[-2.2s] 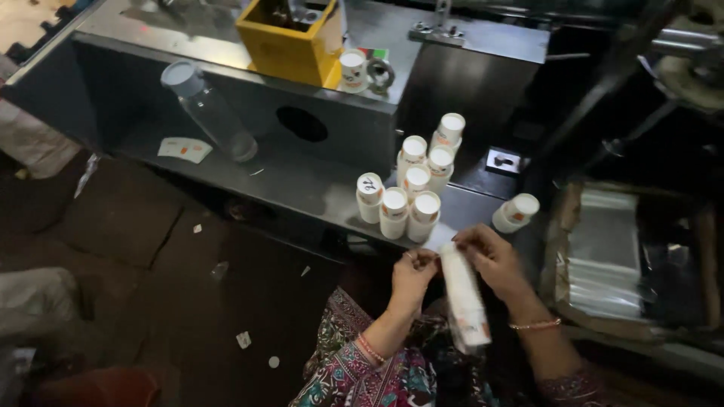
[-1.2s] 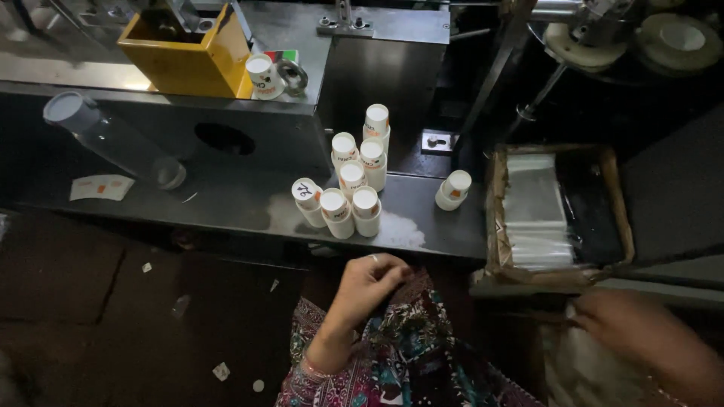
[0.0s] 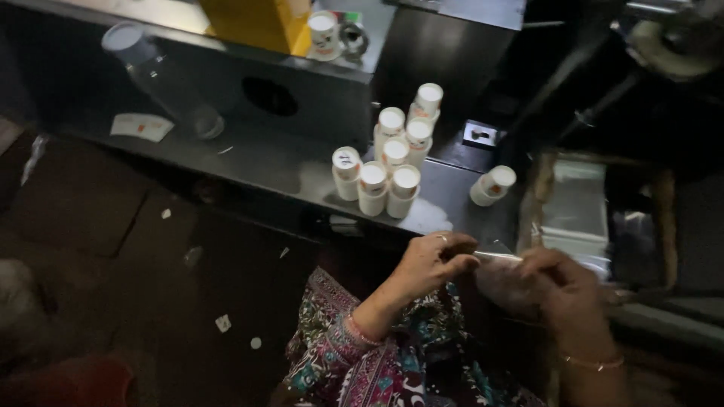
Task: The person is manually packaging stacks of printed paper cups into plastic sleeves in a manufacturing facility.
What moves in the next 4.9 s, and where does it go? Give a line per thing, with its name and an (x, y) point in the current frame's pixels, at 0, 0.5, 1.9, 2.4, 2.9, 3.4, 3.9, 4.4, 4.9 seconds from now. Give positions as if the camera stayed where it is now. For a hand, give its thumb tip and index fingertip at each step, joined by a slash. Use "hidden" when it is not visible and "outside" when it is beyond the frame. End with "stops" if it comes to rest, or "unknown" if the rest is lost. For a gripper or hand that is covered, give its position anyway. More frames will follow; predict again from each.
stack of white paper cups: (417, 141) (417, 141) (417, 141) (417, 141) (417, 141) (417, 141) (417, 141) (417, 141) (435, 208)
clear plastic sleeve: (506, 277) (433, 291) (463, 313) (465, 313) (466, 316) (463, 317) (455, 294) (465, 292) (467, 199)
left hand: (471, 255)/(470, 240) (425, 246)/(421, 248) (456, 297)/(466, 290) (459, 300)/(472, 290) (461, 301)/(475, 294) (458, 301)/(470, 294) (429, 263)/(435, 239) (451, 275)/(438, 276) (416, 208)/(420, 200)
right hand: (525, 273)/(525, 274) (440, 186)/(443, 179) (543, 404)/(484, 387) (415, 262)/(403, 262) unknown

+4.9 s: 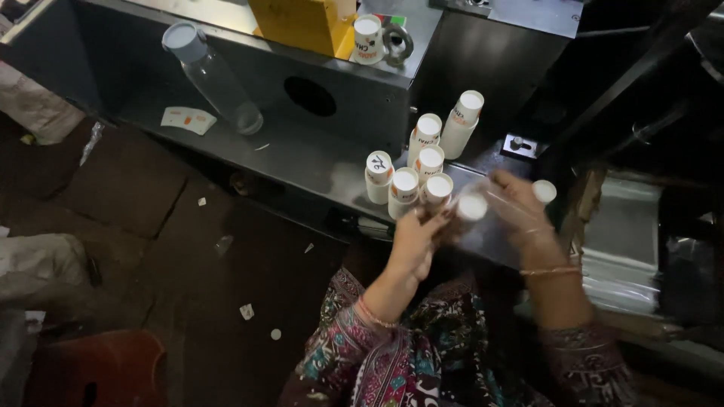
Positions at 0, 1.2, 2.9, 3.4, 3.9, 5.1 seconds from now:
stack of white paper cups: (464, 217) (481, 305) hidden hidden hidden hidden
long stack of white paper cups: hidden outside outside (468, 230) (469, 206) (455, 188)
clear plastic sleeve: (498, 209) (478, 299) hidden hidden hidden hidden
left hand: (446, 215)/(449, 208) (499, 299)/(496, 282) (486, 210)/(487, 204) (407, 200)/(411, 201) (460, 237)/(443, 209) (455, 218)/(456, 232)
right hand: (481, 191)/(478, 187) (491, 318)/(494, 302) (710, 149)/outside (528, 243)/(526, 228) (479, 224)/(480, 188) (467, 218)/(476, 192)

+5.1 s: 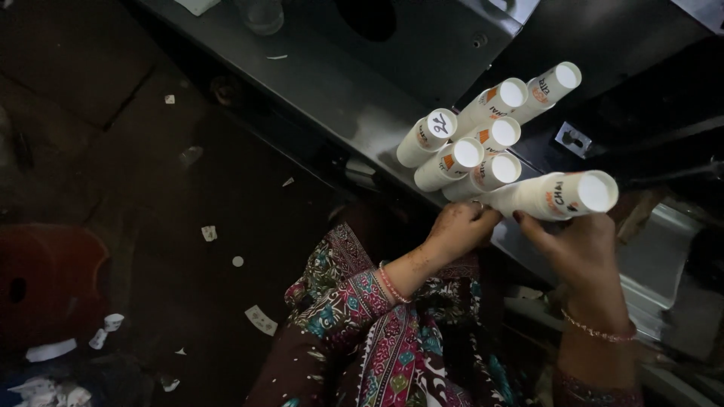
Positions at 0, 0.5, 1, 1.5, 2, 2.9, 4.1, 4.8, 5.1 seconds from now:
stack of white paper cups: (484, 177) (484, 177) (521, 157) (533, 143) stops
long stack of white paper cups: (549, 196) (524, 200) (572, 178) (572, 178) (572, 178) (572, 178) (572, 178) (572, 178) (529, 206)
stack of white paper cups: hidden (671, 211) (623, 211) (499, 197) (509, 185) (515, 185) (505, 183) stops
paper cup stack with handwritten number: (427, 138) (427, 138) (427, 138) (434, 136) (440, 141) stops
clear plastic sleeve: hidden hidden hidden hidden hidden hidden (678, 259) (497, 316) (477, 303)
left hand: (501, 213)/(492, 226) (489, 216)/(466, 218) (512, 218)/(498, 215) (416, 169)/(398, 160) (432, 182)/(422, 173) (481, 206)/(473, 221) (500, 251)/(489, 260) (509, 276)/(499, 270) (478, 283)/(484, 276)
right hand: (520, 220)/(541, 193) (610, 217)/(659, 196) (588, 230)/(620, 209) (484, 219)/(498, 188) (514, 212)/(518, 187) (515, 203)/(539, 167) (671, 255)/(675, 252) (576, 197)/(598, 183) (532, 215)/(555, 203)

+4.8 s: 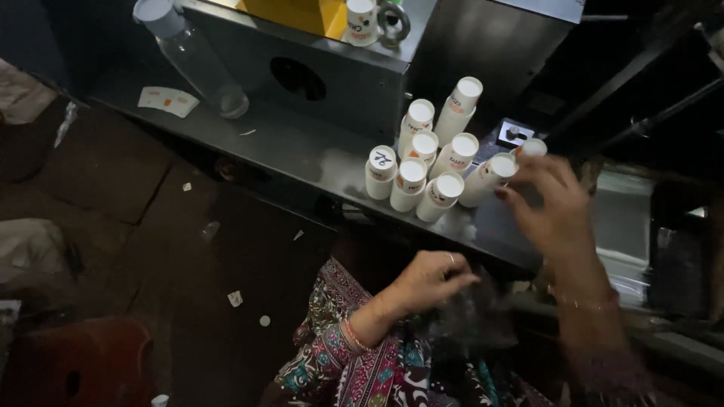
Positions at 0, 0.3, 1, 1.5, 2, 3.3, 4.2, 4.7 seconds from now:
long stack of white paper cups: (488, 180) (468, 209) (466, 209) (466, 209) (459, 237) hidden hidden hidden
clear plastic sleeve: (473, 317) (457, 309) (483, 293) (500, 278) (499, 225) hidden hidden hidden
clear plastic sleeve: hidden hidden hidden hidden hidden hidden (542, 285) (457, 319)
left hand: (473, 277)/(465, 273) (453, 290)/(458, 282) (451, 263)/(459, 257) (479, 287)/(475, 282) (430, 236)/(432, 233) (473, 257)/(474, 257) (516, 264)/(521, 246) (452, 264)/(447, 267)
right hand: (500, 191)/(512, 175) (472, 216)/(488, 200) (500, 265)/(488, 275) (489, 236)/(485, 239) (470, 219)/(472, 207) (636, 337)/(644, 335) (561, 297)/(557, 294) (484, 209)/(483, 191)

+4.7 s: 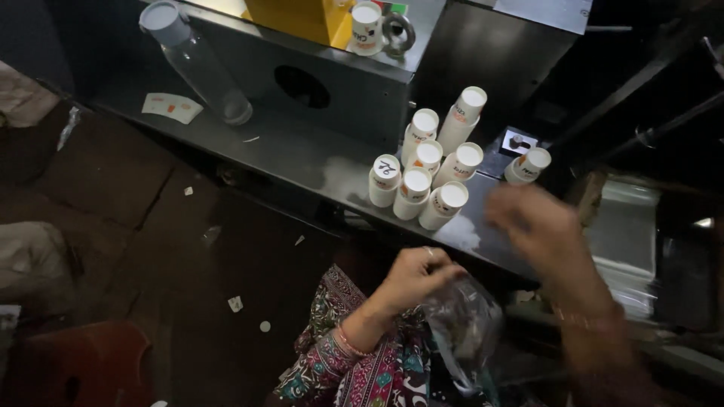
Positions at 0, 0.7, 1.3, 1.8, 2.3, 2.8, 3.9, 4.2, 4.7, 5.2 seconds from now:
stack of white paper cups: (459, 165) (459, 165) (459, 165) (459, 165) (456, 291) (476, 338) hidden hidden hidden hidden
clear plastic sleeve: (465, 328) (459, 336) (495, 348) (520, 260) (451, 307) (481, 319) hidden hidden hidden hidden
clear plastic sleeve: hidden hidden hidden hidden hidden hidden hidden (655, 260) (529, 314) (445, 330)
left hand: (460, 273)/(454, 275) (449, 304)/(471, 290) (454, 282)/(458, 292) (444, 242)/(456, 236) (439, 252)/(440, 246) (477, 315)/(485, 287) (456, 270)/(458, 270) (475, 274)/(479, 277) (515, 287)/(519, 283) (458, 297)/(452, 296)
right hand: (492, 217)/(491, 199) (500, 245)/(506, 229) (484, 286)/(477, 299) (506, 233)/(507, 219) (472, 243)/(472, 235) (521, 257)/(527, 251) (597, 231)/(597, 228) (683, 251)/(670, 246) (536, 304)/(524, 300) (477, 119)/(482, 107)

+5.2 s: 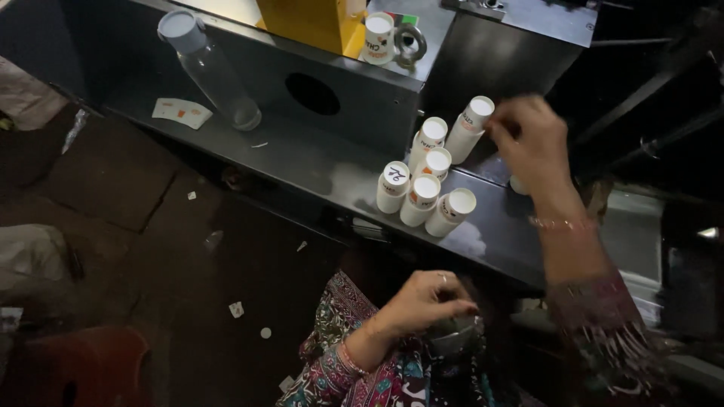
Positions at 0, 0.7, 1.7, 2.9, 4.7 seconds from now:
stack of white paper cups: (469, 129) (472, 224) (468, 220) (481, 318) hidden
clear plastic sleeve: (456, 337) (462, 320) (487, 297) (494, 301) hidden
left hand: (469, 304)/(462, 303) (463, 299)/(482, 287) (472, 289)/(472, 284) (497, 307)/(499, 273) (481, 211)/(479, 212)
right hand: (489, 128)/(495, 116) (489, 240)/(500, 222) (478, 256)/(478, 256) (533, 251)/(539, 245) unknown

